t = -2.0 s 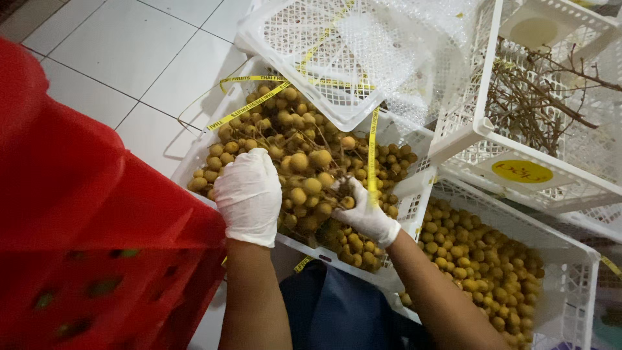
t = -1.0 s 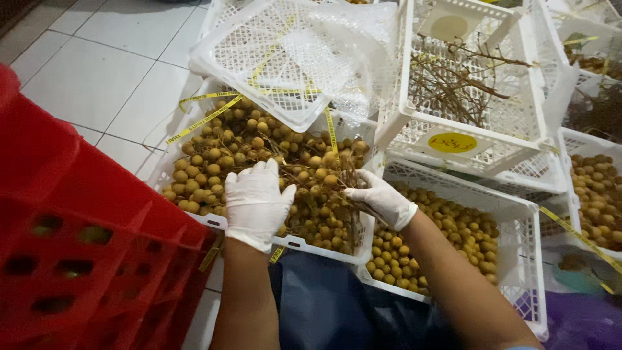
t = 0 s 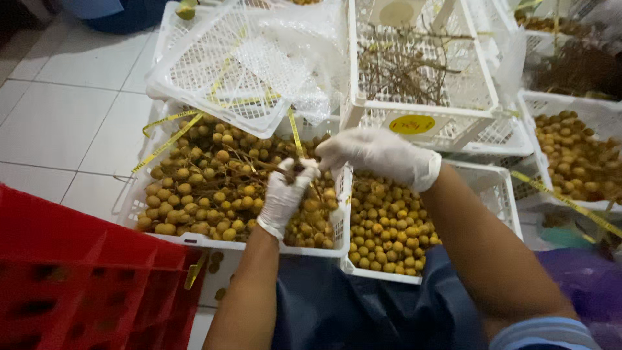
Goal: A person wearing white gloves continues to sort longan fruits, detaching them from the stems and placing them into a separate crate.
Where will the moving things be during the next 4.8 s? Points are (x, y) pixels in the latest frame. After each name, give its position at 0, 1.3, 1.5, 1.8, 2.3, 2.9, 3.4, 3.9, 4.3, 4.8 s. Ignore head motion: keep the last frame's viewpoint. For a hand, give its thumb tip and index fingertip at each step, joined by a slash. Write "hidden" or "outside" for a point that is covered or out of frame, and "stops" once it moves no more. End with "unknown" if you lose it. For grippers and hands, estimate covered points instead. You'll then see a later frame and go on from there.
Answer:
longan bunch on stems: (309, 185) (387, 207) (379, 211) (373, 203) (378, 209) (377, 208) (371, 208) (368, 206) (358, 205) (349, 195)
single longan fruit: hidden hidden hidden (411, 216) (413, 208) (432, 215) hidden hidden hidden hidden
left hand: (319, 168)/(315, 162) (396, 184)/(391, 171) (379, 185)/(374, 174) (375, 188)/(368, 175) (384, 196)/(375, 180) (386, 196)/(373, 179) (384, 195)/(369, 178) (382, 195)/(363, 177) (370, 186)/(356, 178) (353, 172)/(353, 170)
right hand: (325, 144)/(316, 152) (401, 214)/(397, 208) (398, 211)/(383, 212) (412, 225)/(405, 200) (414, 207)/(406, 195) (437, 197)/(424, 201) (417, 207)/(415, 198) (419, 212)/(410, 195) (405, 214)/(400, 191) (401, 216)/(393, 212)

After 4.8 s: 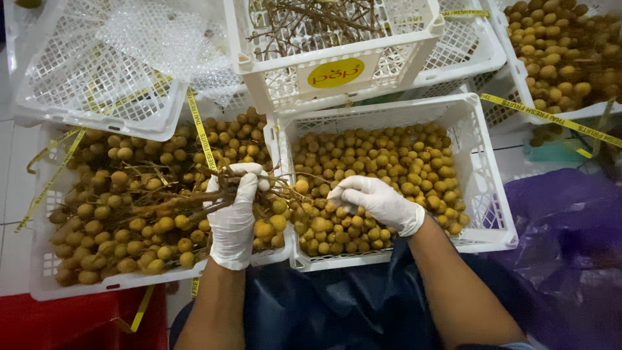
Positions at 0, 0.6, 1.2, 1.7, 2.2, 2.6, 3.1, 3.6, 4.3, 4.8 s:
longan bunch on stems: (258, 199) (277, 197) (281, 197) (282, 197) (276, 197) (313, 209) (280, 191) (266, 193) (287, 192) (247, 182)
left hand: (254, 168)/(255, 166) (277, 166)/(254, 166) (278, 171)/(250, 166) (280, 176)/(250, 168) (283, 172)/(259, 168) (335, 202)/(334, 189) (285, 174)/(276, 160) (271, 168)/(262, 163) (294, 175)/(289, 164) (249, 160)/(252, 156)
right hand: (341, 194)/(332, 192) (316, 217)/(319, 190) (331, 205)/(327, 189) (319, 203)/(314, 168) (336, 188)/(335, 190) (351, 166)/(350, 169) (358, 172)/(356, 177) (336, 203)/(327, 199) (332, 232)/(335, 153) (335, 8)/outside

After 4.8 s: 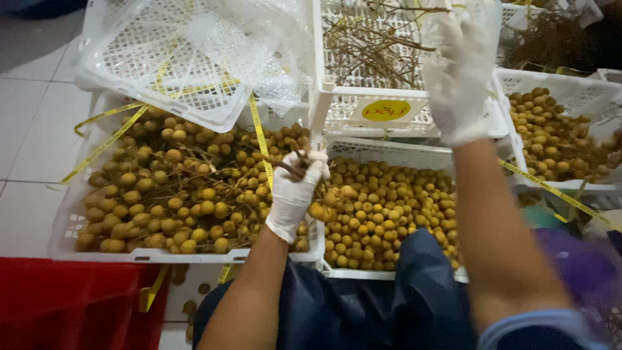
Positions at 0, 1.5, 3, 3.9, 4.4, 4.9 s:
longan bunch on stems: (313, 180) (325, 204) (337, 217) (343, 218) (337, 206) (336, 211)
left hand: (320, 162)/(323, 158) (343, 190)/(345, 185) (347, 191)/(349, 198) (369, 196)/(373, 198) (346, 179)/(351, 185) (353, 188)/(353, 189)
right hand: (429, 62)/(439, 21) (368, 218)/(366, 194) (373, 229)/(362, 220) (378, 197)/(379, 198) (371, 229)/(361, 207) (372, 248)/(360, 231)

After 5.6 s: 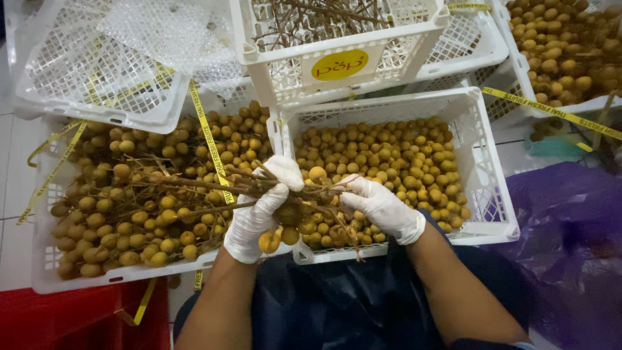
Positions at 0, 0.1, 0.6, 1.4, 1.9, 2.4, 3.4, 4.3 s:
longan bunch on stems: (284, 199) (286, 201) (298, 205) (292, 210) (284, 197) (284, 196) (292, 200) (293, 187)
left hand: (289, 169)/(291, 167) (294, 178)/(299, 176) (314, 183)/(313, 170) (297, 177)/(302, 174) (269, 171)/(280, 176) (263, 172)/(274, 179) (283, 175)/(293, 177) (298, 167)/(305, 165)
right hand: (337, 196)/(331, 192) (343, 199)/(332, 176) (339, 201)/(330, 190) (331, 213)/(315, 202) (341, 182)/(333, 178) (349, 185)/(337, 178) (339, 198)/(327, 190) (351, 183)/(342, 176)

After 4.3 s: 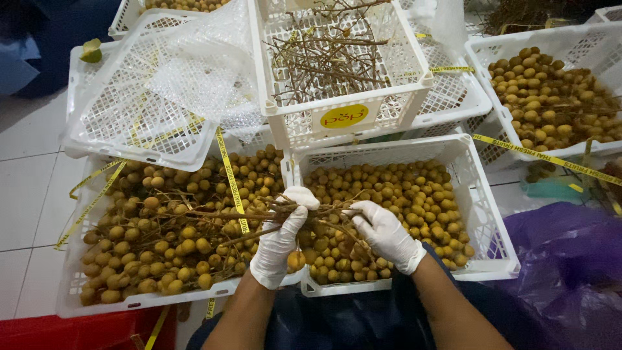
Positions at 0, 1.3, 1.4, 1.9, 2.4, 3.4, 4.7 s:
longan bunch on stems: (301, 220) (288, 213) (284, 211) (286, 214) (284, 211) (299, 213) (298, 205)
left hand: (307, 200)/(312, 199) (275, 202)/(286, 199) (265, 184)/(275, 184) (263, 191)/(278, 188) (262, 194)/(278, 189) (295, 203)/(303, 196) (294, 184)/(288, 179)
right hand: (354, 218)/(346, 211) (389, 190)/(380, 171) (390, 194)/(382, 179) (355, 223)/(352, 198) (370, 212)/(363, 201) (354, 221)/(348, 221) (362, 205)/(355, 195)

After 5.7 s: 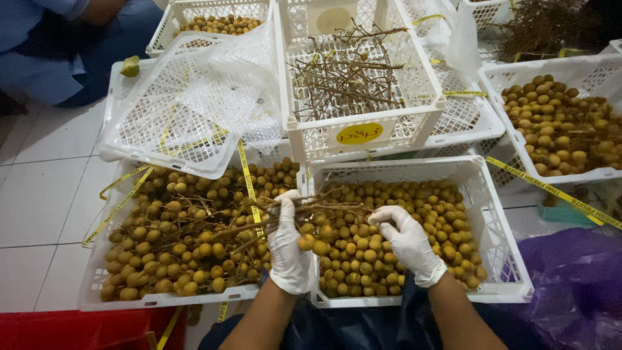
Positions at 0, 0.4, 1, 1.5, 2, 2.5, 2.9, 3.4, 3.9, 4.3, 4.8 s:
longan bunch on stems: (301, 216) (298, 213) (298, 212) (294, 212) (306, 216) (322, 218) (320, 222) (318, 219) stops
left hand: (290, 178)/(297, 191) (291, 180)/(295, 185) (283, 177)/(294, 181) (274, 182)/(286, 183) (298, 200)/(302, 192) (321, 200)/(319, 191) (337, 196)/(321, 192) (331, 192)/(328, 194) (327, 189)/(326, 197) (327, 188)/(328, 201) (316, 183)/(324, 200)
right hand: (379, 224)/(372, 216) (352, 237)/(350, 221) (363, 237)/(356, 232) (378, 225)/(371, 216) (341, 246)/(347, 225) (347, 244)/(354, 228) (346, 254)/(340, 240) (333, 260)/(335, 241) (345, 254)/(340, 235) (326, 265)/(324, 252) (341, 248)/(337, 243)

